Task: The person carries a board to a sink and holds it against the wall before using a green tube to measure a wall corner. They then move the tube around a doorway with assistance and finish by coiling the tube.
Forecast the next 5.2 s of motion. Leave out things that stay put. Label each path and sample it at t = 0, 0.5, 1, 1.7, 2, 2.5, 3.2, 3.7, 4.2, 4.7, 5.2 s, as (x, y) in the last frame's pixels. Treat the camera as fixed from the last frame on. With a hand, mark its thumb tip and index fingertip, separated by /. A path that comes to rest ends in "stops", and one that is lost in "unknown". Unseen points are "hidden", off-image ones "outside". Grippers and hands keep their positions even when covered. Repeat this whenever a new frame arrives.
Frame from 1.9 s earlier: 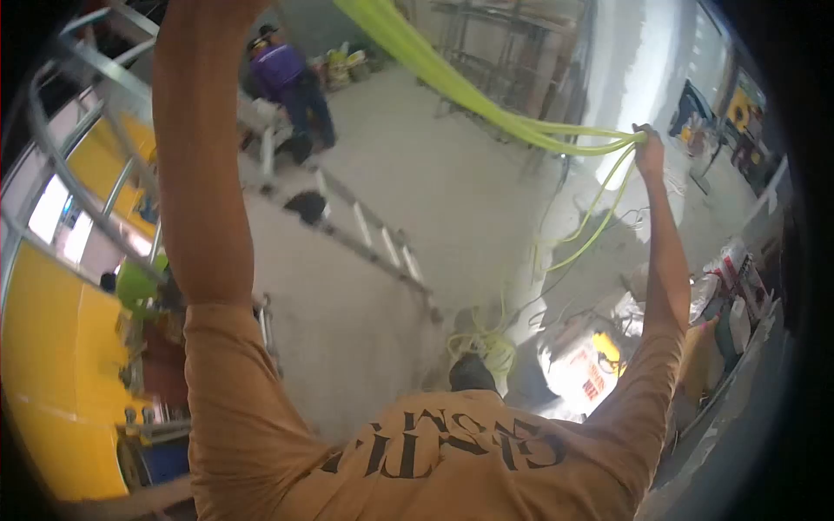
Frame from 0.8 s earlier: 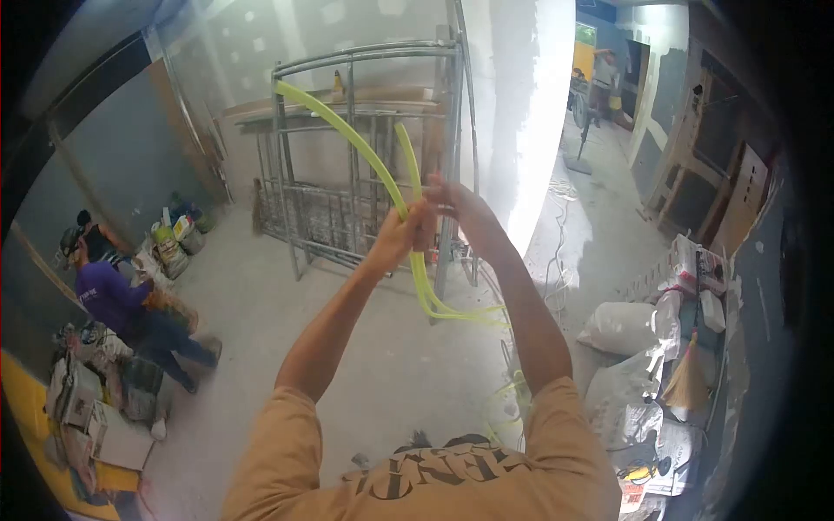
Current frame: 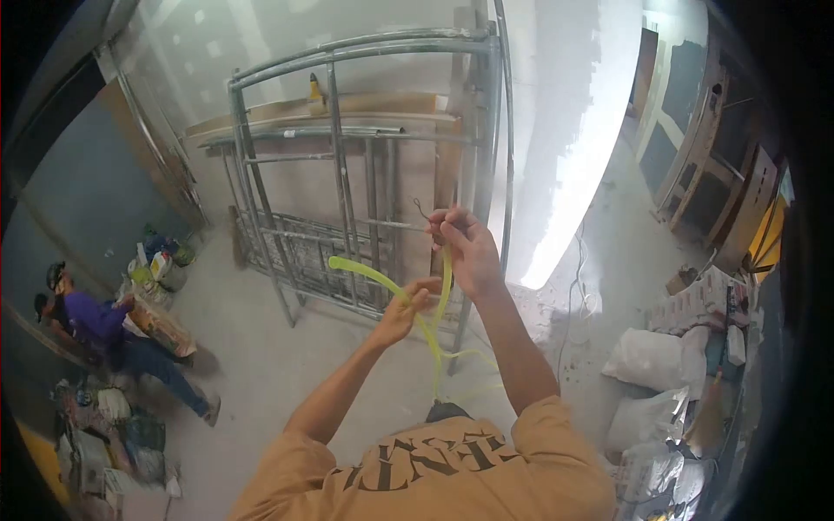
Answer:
green flexible tube: (430, 332) (375, 203) (341, 194) (395, 257) (408, 256) (415, 265) (396, 325) (375, 292) (386, 298) (428, 189) (411, 173)
left hand: (425, 285)/(434, 278) (318, 141)/(339, 134) (333, 124)/(347, 128) (380, 171)/(389, 167) (392, 161)/(400, 160) (392, 193)/(403, 193) (438, 221)/(443, 222) (450, 226)/(472, 230) (428, 184)/(451, 190) (473, 165)/(489, 173) (460, 140)/(477, 146)
right hand: (447, 221)/(448, 216) (422, 154)/(435, 131) (371, 132)/(370, 126) (377, 168)/(393, 155) (392, 169)/(409, 161) (393, 202)/(407, 190) (412, 236)/(432, 227) (437, 264)/(445, 273) (407, 211)/(418, 216) (468, 174)/(471, 187) (456, 137)/(462, 150)

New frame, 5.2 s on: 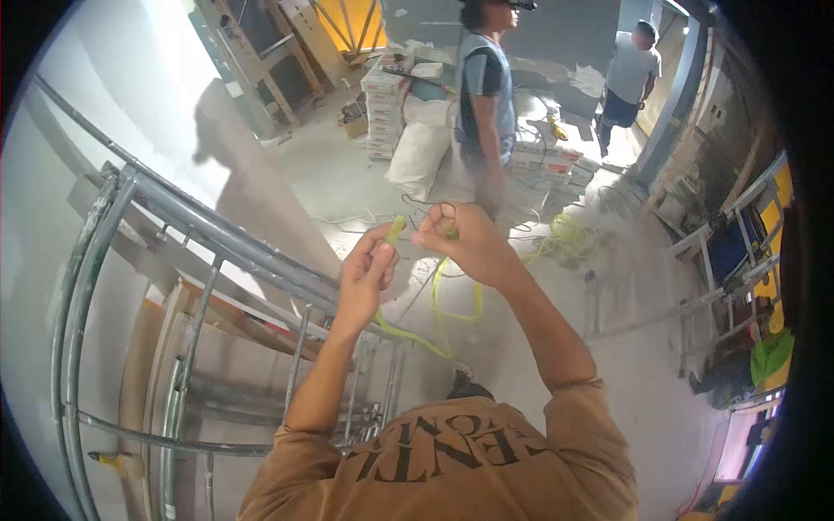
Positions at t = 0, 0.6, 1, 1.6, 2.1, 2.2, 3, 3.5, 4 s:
green flexible tube: (443, 313) (438, 319) (435, 321) (413, 315) (356, 341) (344, 336) (298, 321) (285, 308) (395, 288)
left hand: (391, 242)/(399, 223) (391, 256)/(396, 234) (392, 267)/(399, 243) (389, 270)/(394, 242) (294, 299)/(273, 281) (266, 310)/(251, 296) (181, 227)/(179, 227) (187, 232)/(192, 229) (277, 316)/(265, 301)
right hand: (417, 233)/(429, 233) (410, 255)/(416, 248) (419, 265)/(433, 258) (406, 255)/(428, 244) (268, 276)/(254, 270) (239, 278)/(227, 281) (187, 234)/(192, 241) (205, 243)/(210, 239) (402, 313)/(405, 301)

